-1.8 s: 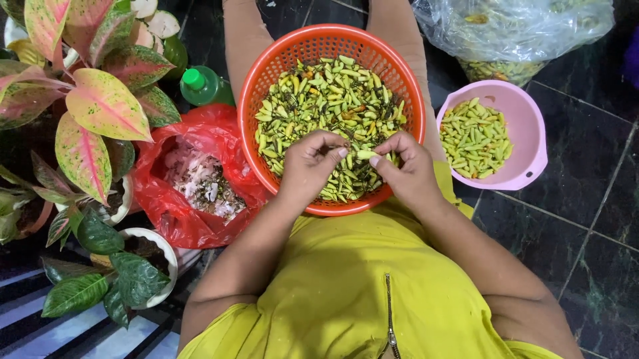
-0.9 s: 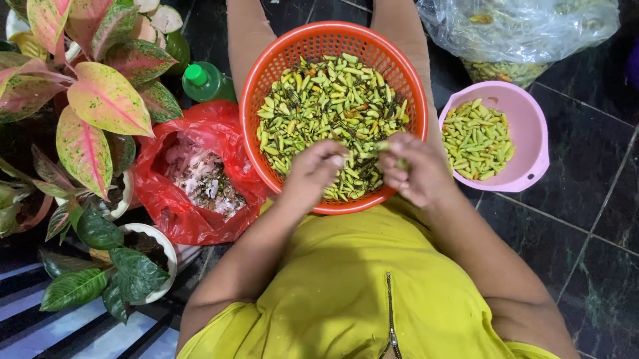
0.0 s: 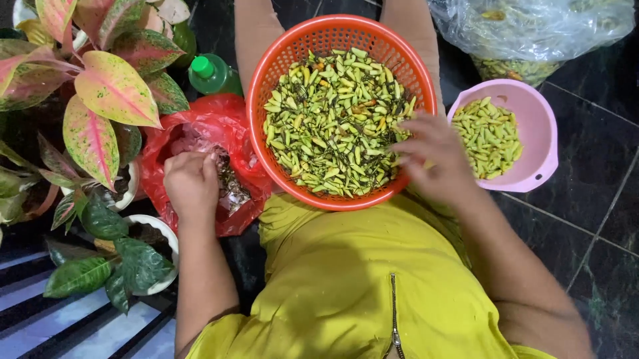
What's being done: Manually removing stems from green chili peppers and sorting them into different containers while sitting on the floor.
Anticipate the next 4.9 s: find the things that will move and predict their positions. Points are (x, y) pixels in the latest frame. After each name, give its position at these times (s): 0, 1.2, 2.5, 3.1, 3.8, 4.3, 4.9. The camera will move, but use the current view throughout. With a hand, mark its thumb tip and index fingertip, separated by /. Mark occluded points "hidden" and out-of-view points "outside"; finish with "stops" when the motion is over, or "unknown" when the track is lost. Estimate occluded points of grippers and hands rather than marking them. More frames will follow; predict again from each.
small green chili: hidden hidden (382, 157) (423, 156) hidden hidden hidden
yellow-green chili: hidden hidden hidden hidden (366, 151) (380, 145) (386, 144)
left hand: (214, 159)/(212, 165) (333, 161)/(334, 154) (357, 161)/(361, 161) (330, 117)/(332, 108) (367, 168)/(361, 152) (363, 146)/(366, 140) (368, 155)/(368, 151)
right hand: (398, 155)/(393, 150) (398, 135)/(389, 120) (392, 154)/(388, 149) (423, 138)/(419, 134) (372, 152)/(375, 144) (386, 145)/(389, 138) (391, 145)/(395, 140)

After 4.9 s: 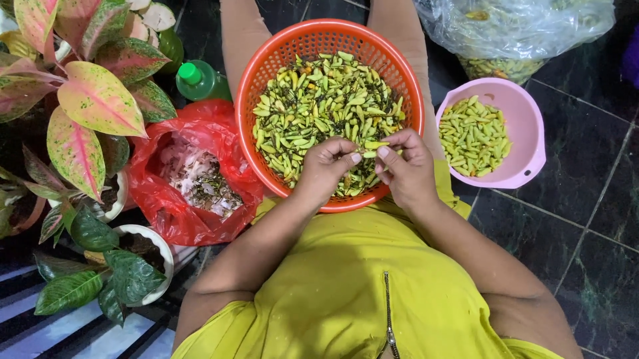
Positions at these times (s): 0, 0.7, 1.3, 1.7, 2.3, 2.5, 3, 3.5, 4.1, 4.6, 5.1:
left hand: (359, 157)/(359, 153) (338, 143)/(341, 143) (364, 158)/(362, 160) (316, 143)/(327, 134) (342, 178)/(345, 174) (352, 161)/(354, 152) (370, 153)/(363, 145) (362, 152)/(362, 152) (362, 149)/(363, 147) (357, 148)/(356, 148) (341, 143)/(341, 140)
right hand: (382, 147)/(385, 142) (480, 146)/(478, 129) (379, 166)/(376, 152) (443, 136)/(454, 112) (407, 160)/(425, 134) (408, 154)/(410, 134) (435, 99)/(422, 95) (481, 27)/(482, 11) (482, 34)/(487, 29) (516, 82)/(492, 77) (519, 122)/(519, 119)

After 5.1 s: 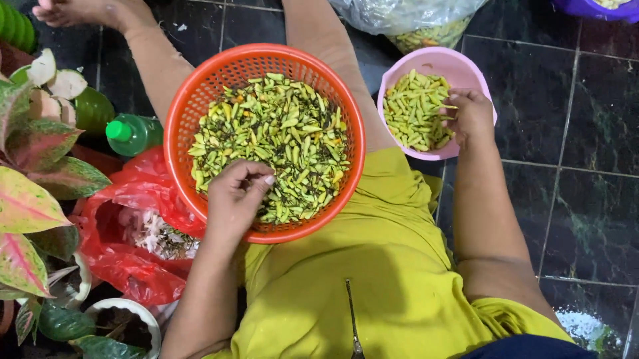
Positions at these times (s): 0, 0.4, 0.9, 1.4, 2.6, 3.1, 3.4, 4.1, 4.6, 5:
left hand: (273, 179)/(272, 177) (266, 178)/(266, 175) (254, 179)/(254, 173) (241, 154)/(219, 113) (297, 176)/(298, 172) (301, 180)/(295, 164) (302, 184)/(302, 177) (308, 191)/(307, 191) (288, 173)/(286, 169) (292, 180)/(289, 176)
right hand: (454, 95)/(455, 91) (419, 63)/(418, 55) outside unknown

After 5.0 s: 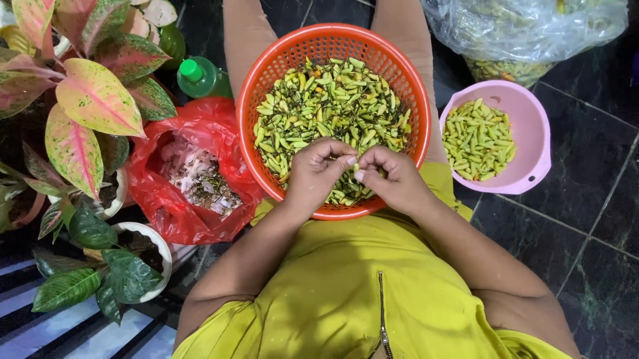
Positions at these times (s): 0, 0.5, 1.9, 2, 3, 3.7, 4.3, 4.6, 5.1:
small green chili: hidden hidden hidden hidden hidden hidden hidden (352, 180) (351, 160)
left hand: (353, 157)/(351, 152) (359, 168)/(358, 161) (299, 145)/(294, 134) (298, 142)/(295, 135) (351, 163)/(354, 162) (354, 163)/(354, 155) (349, 162)/(354, 163) (353, 166)/(356, 162) (342, 150)/(344, 148)
right hand: (360, 176)/(359, 171) (366, 176)/(368, 176) (392, 152)/(387, 153) (392, 153)/(387, 153) (370, 152)/(376, 152) (371, 147)/(380, 157) (365, 154)/(375, 166) (373, 151)/(376, 159) (352, 165)/(354, 166)

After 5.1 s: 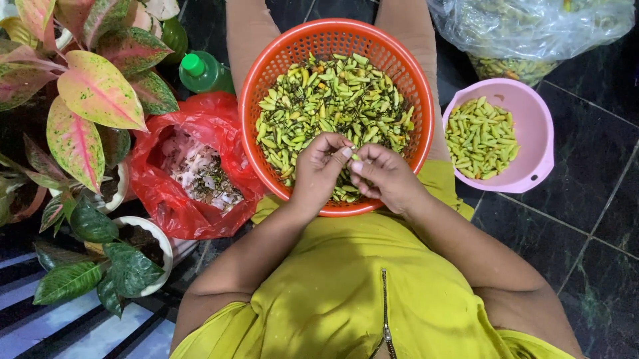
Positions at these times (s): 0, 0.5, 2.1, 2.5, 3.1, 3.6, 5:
left hand: (347, 147)/(350, 146) (350, 158)/(354, 157) (305, 144)/(306, 138) (317, 158)/(315, 151) (346, 153)/(344, 145) (348, 161)/(353, 158) (312, 153)/(313, 137)
right hand: (357, 163)/(359, 164) (361, 164)/(366, 176) (284, 258)/(299, 258) (305, 314)/(308, 314) (356, 171)/(358, 146) (364, 171)/(363, 161) (450, 131)/(453, 124)

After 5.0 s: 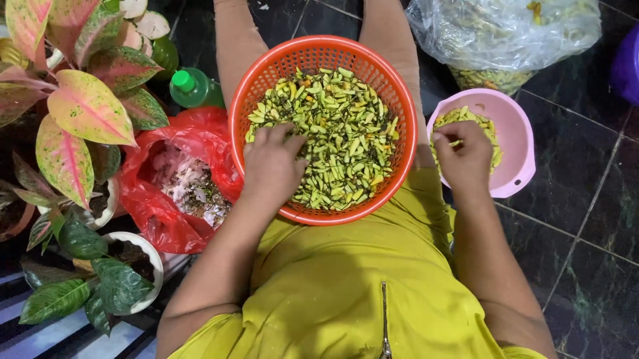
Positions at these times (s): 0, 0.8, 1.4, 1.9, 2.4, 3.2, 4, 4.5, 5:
pale green chili: hidden (355, 165) (346, 169) (401, 136) hidden hidden hidden hidden hidden
pale green chili: hidden hidden hidden hidden hidden (366, 164) (355, 160) (351, 165) (371, 160)
left hand: (303, 162)/(303, 146) (341, 166)/(344, 160) (336, 164)/(340, 165) (259, 154)/(272, 151) (189, 180)/(181, 181) (330, 164)/(339, 150) (344, 161)/(345, 160) (340, 165)/(342, 163) (337, 160)/(337, 157)
right hand: (436, 138)/(439, 131) (356, 172)/(359, 164) (350, 174)/(354, 170) (406, 141)/(414, 134) (423, 149)/(423, 140) (372, 172)/(369, 161) (357, 167)/(357, 158) (357, 171)/(356, 164) (374, 165)/(364, 154)

